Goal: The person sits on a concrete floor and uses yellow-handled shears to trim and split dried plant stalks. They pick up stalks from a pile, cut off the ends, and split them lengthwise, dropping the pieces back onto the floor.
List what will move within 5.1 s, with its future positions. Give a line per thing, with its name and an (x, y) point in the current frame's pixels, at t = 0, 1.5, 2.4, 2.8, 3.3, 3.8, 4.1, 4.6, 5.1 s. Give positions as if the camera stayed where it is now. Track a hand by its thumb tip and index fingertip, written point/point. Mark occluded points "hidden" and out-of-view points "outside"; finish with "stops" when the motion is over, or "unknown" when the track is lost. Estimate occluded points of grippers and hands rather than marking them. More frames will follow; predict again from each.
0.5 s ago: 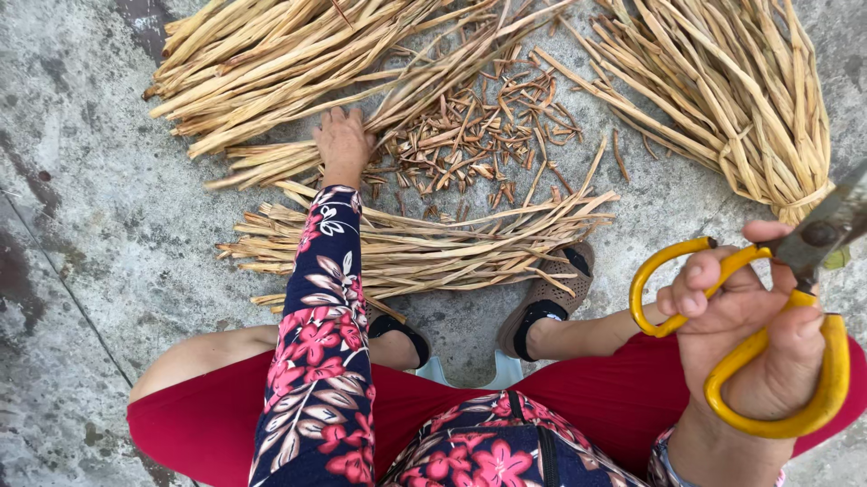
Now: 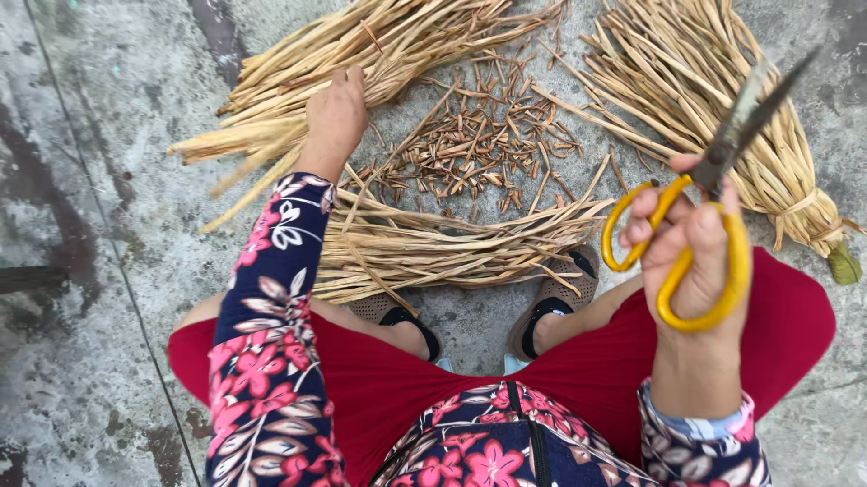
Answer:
yellow-handled shears: (702, 196) (475, 228) (598, 140) (562, 158) (576, 162) (602, 148) (621, 140) (554, 172) (558, 175)
small bunch of dried stalks: (341, 106) (404, 140) (346, 153) (364, 161) (365, 165) (357, 168) (352, 168) (374, 183) (369, 182)
left hand: (363, 97)/(357, 82) (384, 70)/(418, 45) (376, 110)/(408, 100) (407, 124)/(423, 135) (408, 122)/(415, 151) (394, 129)/(423, 133) (392, 127)/(421, 130) (436, 147)/(429, 166) (432, 141)/(423, 159)
right hand: (709, 215)/(682, 178) (446, 244)/(462, 187) (546, 179)/(574, 88) (519, 203)/(546, 110) (534, 190)/(548, 123) (554, 169)/(567, 114) (578, 155)/(588, 111) (509, 216)/(535, 138) (515, 212)/(536, 145)

